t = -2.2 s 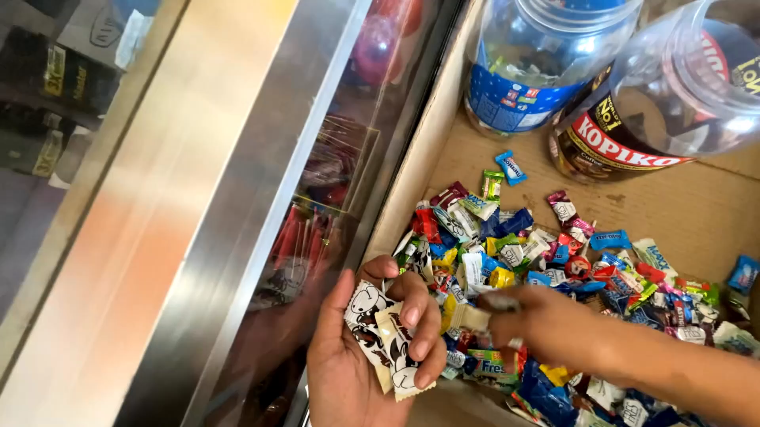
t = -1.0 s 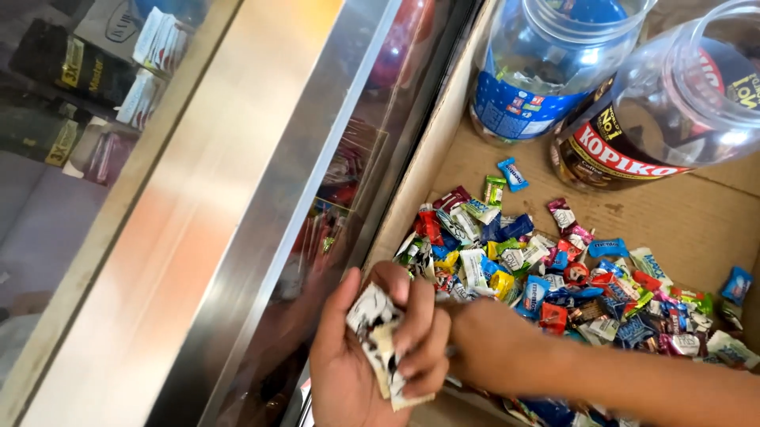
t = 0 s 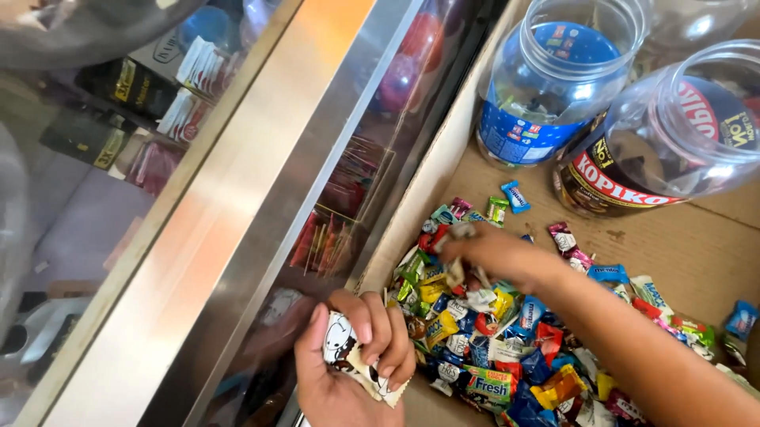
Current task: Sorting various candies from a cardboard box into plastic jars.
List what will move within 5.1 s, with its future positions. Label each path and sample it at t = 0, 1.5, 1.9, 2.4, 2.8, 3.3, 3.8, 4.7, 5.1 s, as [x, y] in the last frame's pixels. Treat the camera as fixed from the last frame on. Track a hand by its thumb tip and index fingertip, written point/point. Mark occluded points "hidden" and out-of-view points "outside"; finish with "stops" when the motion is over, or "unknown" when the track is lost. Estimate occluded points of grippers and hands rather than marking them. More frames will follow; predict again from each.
bunch of cream, teal and green candy packets: [461, 255] [498, 230] [452, 224] [472, 245] [422, 306] [407, 300] [408, 299] [434, 314] [457, 295]
left hand: [320, 309]/[357, 338] [335, 303]/[368, 337] [337, 301]/[370, 336] [329, 319]/[368, 349] [330, 308]/[366, 339] [332, 310]/[368, 343] [332, 310]/[368, 344] [337, 306]/[371, 342] [340, 305]/[373, 340]
right hand: [438, 260]/[442, 264] [480, 233]/[456, 200] [441, 227]/[462, 214] [457, 241]/[441, 209] [423, 322]/[407, 283] [418, 326]/[405, 293] [423, 311]/[418, 298] [433, 346]/[428, 324] [429, 375]/[443, 377]

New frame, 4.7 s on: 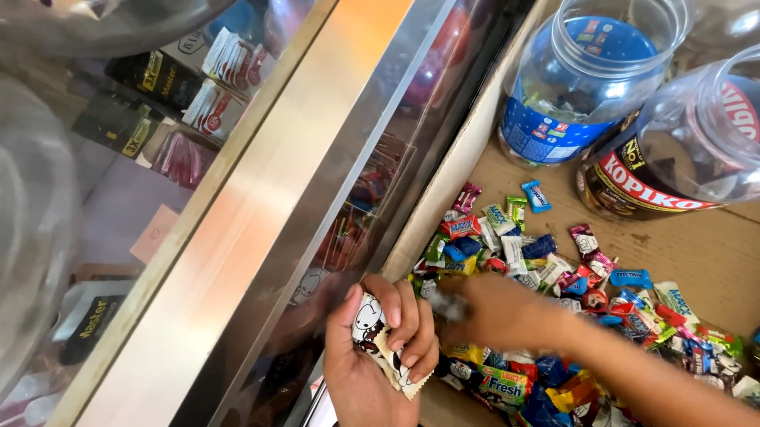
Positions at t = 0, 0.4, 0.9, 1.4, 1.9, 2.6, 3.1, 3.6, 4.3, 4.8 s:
bunch of cream cow-print candy packets: [381, 340] [383, 339] [379, 338] [378, 336] [375, 336] [375, 322] [370, 330] [380, 335] [376, 333] [381, 328]
bunch of cream, teal and green candy packets: [444, 304] [468, 286] [497, 265] [490, 266] [469, 251] [442, 291] [569, 285] [532, 288] [487, 292] [490, 312]
left hand: [353, 286]/[385, 323] [356, 286]/[387, 321] [353, 285]/[383, 319] [352, 282]/[381, 319] [351, 283]/[379, 316] [351, 269]/[380, 302] [346, 277]/[375, 311] [355, 281]/[382, 315] [353, 279]/[379, 313] [359, 273]/[386, 305]
right hand: [442, 335]/[437, 313] [436, 363]/[450, 367] [474, 241]/[462, 249] [476, 261]/[444, 247] [454, 267]/[444, 256] [462, 302]/[446, 274] [530, 260]/[514, 253] [455, 303]/[453, 297] [442, 268]/[451, 269] [491, 334]/[481, 321]

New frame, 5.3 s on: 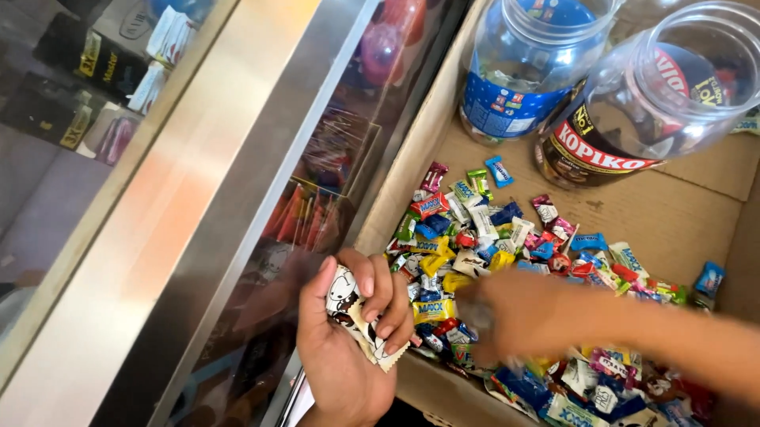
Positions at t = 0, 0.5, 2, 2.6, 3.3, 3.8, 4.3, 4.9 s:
bunch of cream, teal and green candy packets: [475, 318] [484, 352] outside outside outside outside outside hidden
left hand: [329, 262]/[359, 293] [333, 262]/[363, 294] outside outside outside outside outside outside
right hand: [485, 360]/[477, 332] [513, 370]/[482, 327] outside outside outside outside outside outside

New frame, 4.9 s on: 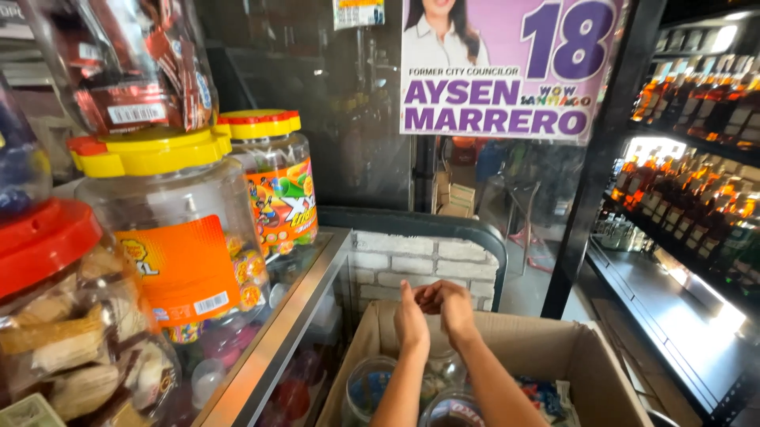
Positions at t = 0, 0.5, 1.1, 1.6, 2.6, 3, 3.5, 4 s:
left hand: [401, 285]/[433, 288] [419, 289]/[430, 298] [418, 291]/[433, 301] [394, 291]/[424, 300] [490, 384]/[484, 391] outside outside outside
right hand: [441, 292]/[428, 294] [437, 294]/[431, 293] [458, 332]/[450, 321] [464, 318]/[452, 308] outside outside outside outside

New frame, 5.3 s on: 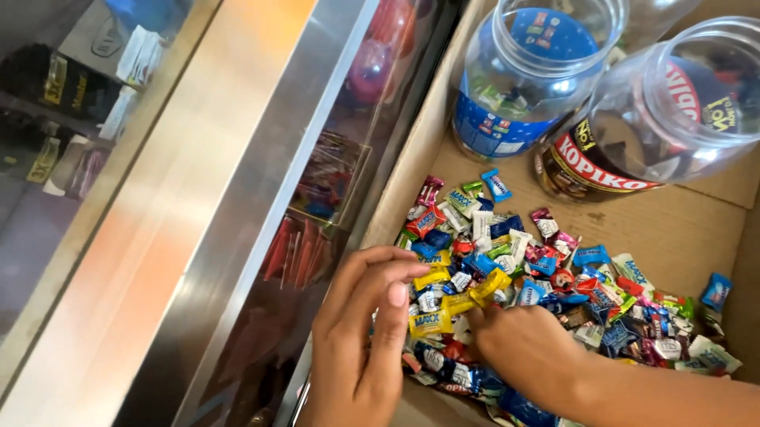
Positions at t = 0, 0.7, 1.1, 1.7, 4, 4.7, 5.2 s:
left hand: [395, 284]/[417, 272] [400, 290]/[418, 274] [402, 292]/[418, 275] [406, 295]/[421, 277] unknown
right hand: [482, 346]/[486, 324] [467, 340]/[460, 326] [459, 347]/[460, 314] [503, 295]/[461, 268] outside/[649, 414] outside outside

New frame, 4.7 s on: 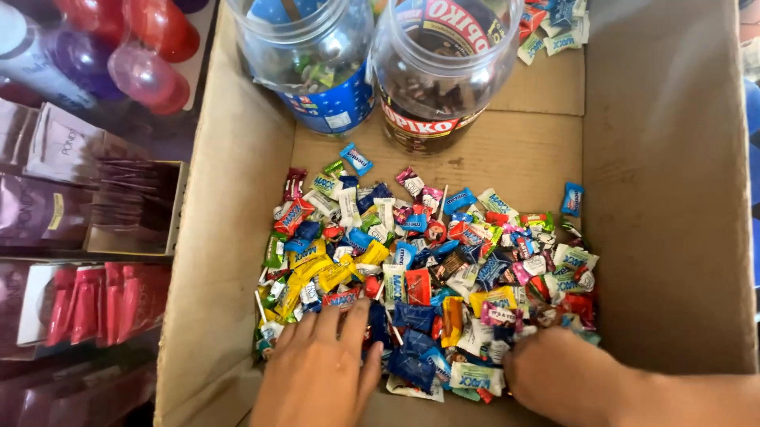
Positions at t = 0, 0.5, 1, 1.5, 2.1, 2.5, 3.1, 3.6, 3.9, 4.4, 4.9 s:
small bunch of cream and brown candy packets: hidden hidden [513, 271] [675, 195] [699, 203] [630, 219] hidden hidden hidden hidden hidden
left hand: [376, 350]/[363, 295] [383, 353]/[368, 300] [494, 396]/[475, 377] [615, 279]/[615, 269] [483, 291]/[540, 246] [425, 250]/[428, 233] [391, 192]/[392, 177] [416, 182]/[417, 173] [435, 187]/[432, 184] [399, 196]/[402, 177] [397, 221]/[395, 187]
right hand: [550, 383]/[547, 376] [549, 349]/[528, 324] [521, 310]/[499, 286] [660, 158]/[620, 155] [646, 204]/[637, 199] [574, 229]/[609, 224] [475, 212]/[482, 196] [484, 193]/[476, 163] [494, 210]/[466, 179] [476, 224]/[457, 198] [456, 203]/[455, 180]

